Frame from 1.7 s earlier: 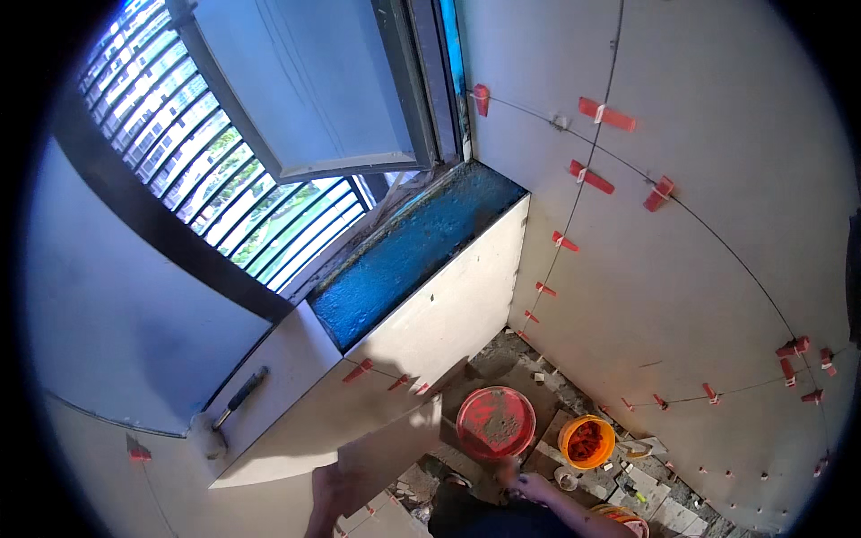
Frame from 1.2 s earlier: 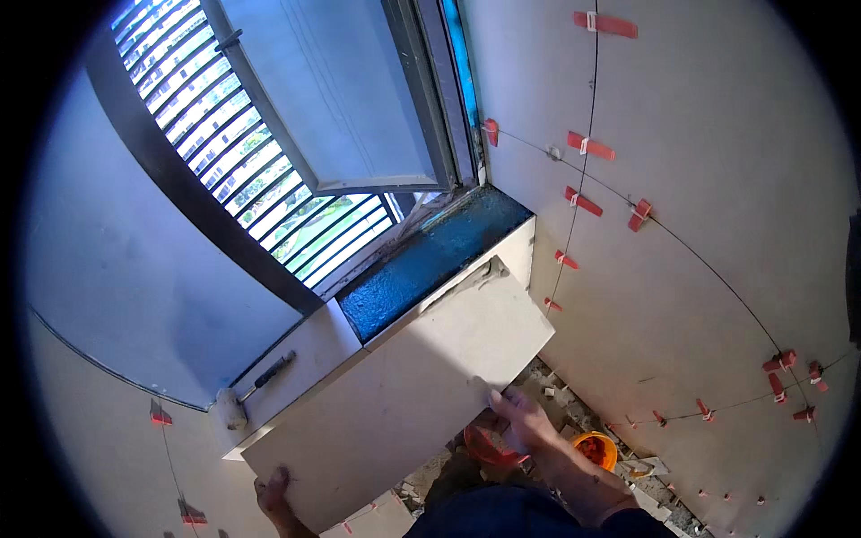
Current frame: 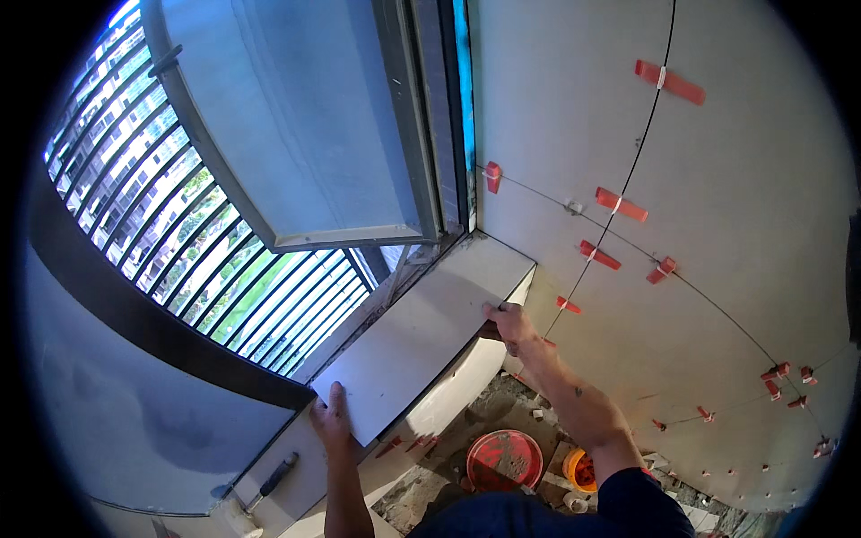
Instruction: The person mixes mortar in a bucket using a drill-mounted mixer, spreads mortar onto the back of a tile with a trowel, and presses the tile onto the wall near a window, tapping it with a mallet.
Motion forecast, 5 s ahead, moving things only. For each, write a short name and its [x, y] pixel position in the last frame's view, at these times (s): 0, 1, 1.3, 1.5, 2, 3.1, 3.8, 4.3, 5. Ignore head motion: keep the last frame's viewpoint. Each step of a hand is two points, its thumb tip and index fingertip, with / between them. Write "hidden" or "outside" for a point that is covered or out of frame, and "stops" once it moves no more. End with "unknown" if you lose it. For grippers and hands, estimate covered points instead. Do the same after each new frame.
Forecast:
long light grey rectangular tile: [418, 335] [423, 337] [424, 347] [424, 343] [426, 343] [417, 345] [427, 333] [439, 329] [432, 322]
left hand: [336, 384]/[341, 389] [344, 390]/[340, 420] [356, 387]/[349, 421] [355, 385]/[349, 419] [354, 386]/[343, 416] [360, 407]/[344, 418] [396, 444]/[353, 418] [392, 439]/[346, 414] [382, 434]/[344, 410]
right hand: [484, 303]/[479, 309] [488, 307]/[494, 322] [497, 304]/[503, 319] [495, 302]/[505, 317] [495, 303]/[497, 322] [498, 292]/[512, 269] [475, 339]/[515, 297] [469, 343]/[513, 295] [536, 304]/[534, 290]

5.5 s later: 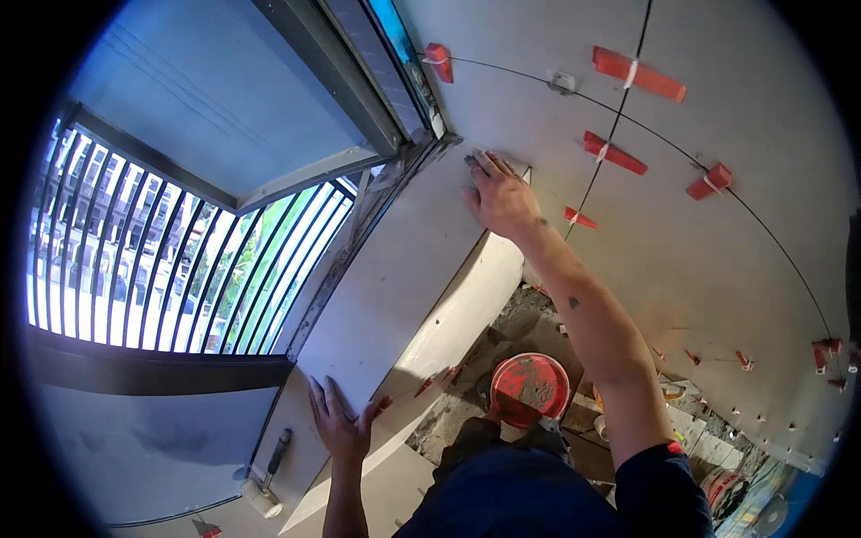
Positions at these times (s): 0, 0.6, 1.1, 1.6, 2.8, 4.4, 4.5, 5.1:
long light grey rectangular tile: [398, 277] [396, 274] [398, 272] [394, 277] [397, 280] [389, 292] [390, 291] [391, 282]
left hand: [371, 404]/[326, 379] [380, 413]/[330, 385] [381, 416]/[331, 389] [383, 416]/[332, 388] [380, 415]/[331, 388] [380, 413]/[312, 382] [380, 412]/[313, 382] [386, 392]/[324, 366]
right hand: [468, 187]/[474, 159] [443, 184]/[467, 152] [438, 180]/[464, 151] [440, 183]/[466, 151] [483, 241]/[511, 205] [432, 304]/[449, 329] [436, 305]/[454, 327] [468, 269]/[478, 294]

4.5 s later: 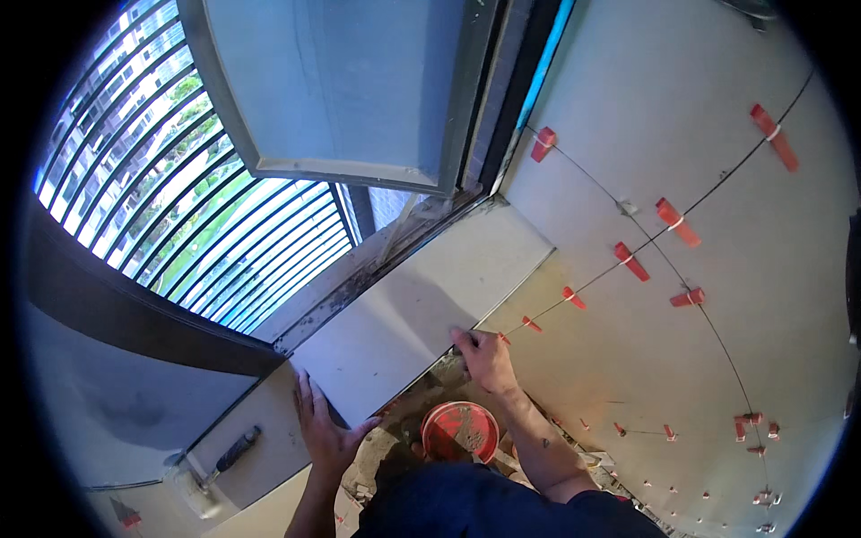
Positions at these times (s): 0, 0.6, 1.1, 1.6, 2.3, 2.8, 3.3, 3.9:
left hand: [380, 421]/[312, 376] [388, 402]/[326, 362] [380, 411]/[329, 363] [379, 414]/[332, 366] [376, 417]/[317, 369] [367, 414]/[320, 358] [365, 421]/[320, 371] [366, 426]/[317, 373]
right hand: [458, 331]/[464, 355] [492, 308]/[489, 331] [472, 327]/[469, 329] [466, 329]/[470, 342] [490, 311]/[485, 323] [489, 316]/[486, 316] [484, 334]/[490, 313] [476, 337]/[481, 331]

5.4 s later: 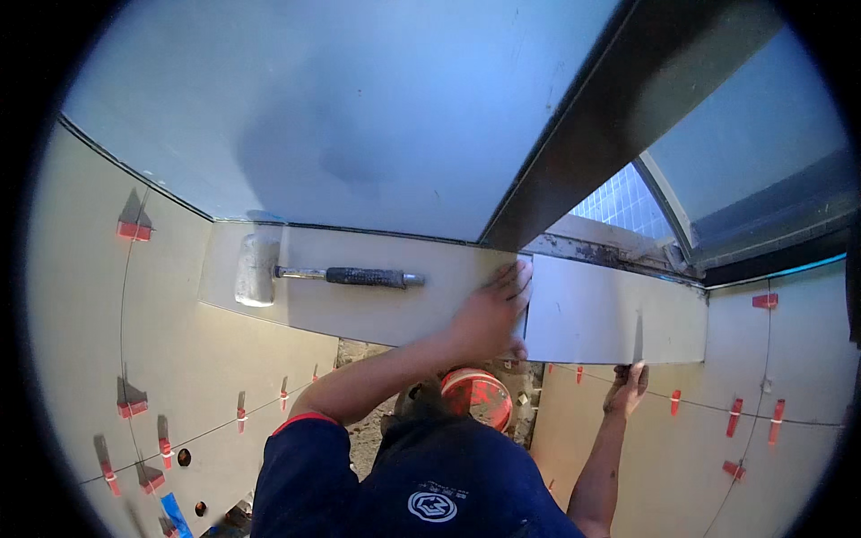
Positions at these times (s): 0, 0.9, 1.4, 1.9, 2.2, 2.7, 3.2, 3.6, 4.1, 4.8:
left hand: [525, 354]/[529, 280] [519, 338]/[525, 280] [501, 356]/[517, 279] [502, 368]/[517, 281] [501, 370]/[515, 285] [502, 372]/[516, 287] [502, 372]/[521, 287] [500, 371]/[518, 287] [496, 365]/[514, 280] [436, 434]/[440, 418]
right hand: [643, 363]/[635, 361] [637, 361]/[628, 363] [626, 358]/[616, 359] [638, 360]/[622, 370] [693, 325]/[700, 323] [703, 309]/[708, 300] [693, 311]/[690, 305] [701, 304]/[698, 302] [683, 299]/[689, 299] [478, 509]/[480, 509]

